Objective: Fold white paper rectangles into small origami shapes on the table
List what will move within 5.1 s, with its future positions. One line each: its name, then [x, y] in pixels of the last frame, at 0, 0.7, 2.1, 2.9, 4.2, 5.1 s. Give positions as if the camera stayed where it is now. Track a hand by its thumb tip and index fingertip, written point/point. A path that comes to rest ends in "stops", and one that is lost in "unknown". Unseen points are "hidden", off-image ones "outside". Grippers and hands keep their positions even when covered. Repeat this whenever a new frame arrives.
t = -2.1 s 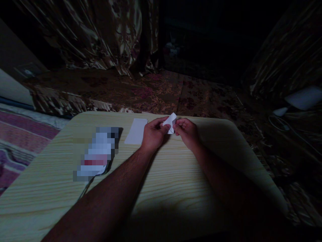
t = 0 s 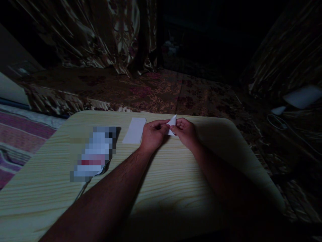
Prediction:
right hand: [170, 127]/[173, 125] [173, 126]/[176, 128] [177, 122]/[178, 125] [174, 123]/[177, 125] stops

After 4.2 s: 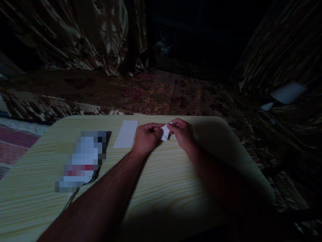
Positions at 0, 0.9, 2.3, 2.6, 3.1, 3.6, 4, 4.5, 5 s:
folded white paper: [166, 131] [164, 130] [159, 125] [157, 123] [162, 128] [163, 129] [165, 131] [164, 129] [162, 131]
left hand: [164, 129]/[164, 126] [163, 128]/[162, 124] [156, 124]/[156, 121] [154, 123]/[153, 119] [159, 126]/[159, 123] [161, 128]/[161, 124] [163, 129]/[163, 125] [163, 129]/[161, 123] [159, 128]/[160, 125]
right hand: [168, 125]/[170, 127] [166, 125]/[169, 129] [163, 131]/[162, 130] [163, 132]/[161, 131] [164, 127]/[167, 128] [165, 126]/[169, 126] [169, 121]/[170, 127] [165, 127]/[170, 130] [165, 129]/[162, 127]

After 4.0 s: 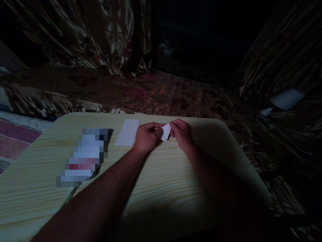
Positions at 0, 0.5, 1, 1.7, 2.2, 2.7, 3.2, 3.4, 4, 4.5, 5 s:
folded white paper: [166, 131] [165, 129] [163, 131] [163, 131] [161, 127] [160, 128] [162, 130] stops
left hand: [164, 129]/[164, 126] [164, 129]/[163, 123] [161, 128]/[161, 125] [160, 127]/[159, 125] [158, 124]/[156, 122] [163, 127]/[161, 124] stops
right hand: [170, 122]/[171, 127] [166, 127]/[171, 130] [166, 129]/[163, 127] [167, 130]/[164, 130] [165, 128]/[166, 129] [165, 129]/[166, 130] [164, 129]/[168, 126] [164, 129]/[167, 126] stops

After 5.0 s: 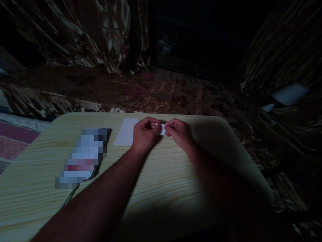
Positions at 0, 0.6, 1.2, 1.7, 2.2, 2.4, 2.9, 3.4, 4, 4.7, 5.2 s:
right hand: [165, 127]/[166, 127] [165, 127]/[166, 127] [166, 127]/[167, 127] [167, 126]/[168, 127] [167, 125]/[167, 126] [167, 125]/[167, 126] [168, 125]/[168, 126] [170, 124]/[170, 126] [171, 124]/[171, 124] [167, 127]/[168, 127] [168, 125]/[169, 126]

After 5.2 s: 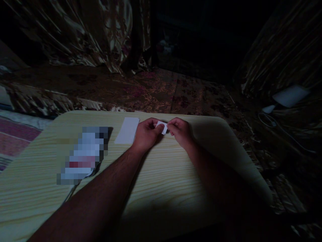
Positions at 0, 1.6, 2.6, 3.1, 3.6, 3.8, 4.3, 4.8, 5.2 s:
folded white paper: [163, 127] [165, 127] [162, 125] [159, 123] [156, 123] [160, 123] [162, 126] [164, 128] [161, 125]
left hand: [164, 125]/[163, 124] [167, 130]/[165, 123] [163, 128]/[162, 121] [160, 126]/[157, 120] [158, 126]/[157, 115] [158, 126]/[159, 116] [161, 127]/[162, 118] [165, 129]/[165, 125] [161, 126]/[160, 124]

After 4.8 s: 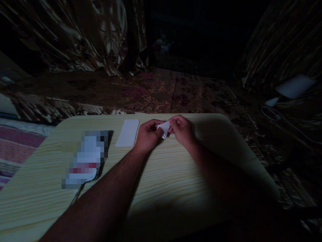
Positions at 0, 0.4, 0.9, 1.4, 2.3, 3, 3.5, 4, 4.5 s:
left hand: [165, 129]/[165, 125] [161, 126]/[159, 124] [162, 126]/[162, 123] [157, 125]/[159, 123] [163, 128]/[160, 123] [165, 127]/[164, 128] [160, 125]/[160, 126] [158, 123]/[158, 122] [163, 125]/[163, 124]
right hand: [170, 119]/[170, 122] [160, 132]/[167, 118] [167, 126]/[164, 124] [170, 127]/[167, 126] [169, 126]/[167, 121] [166, 127]/[166, 128] [171, 122]/[172, 123] stops

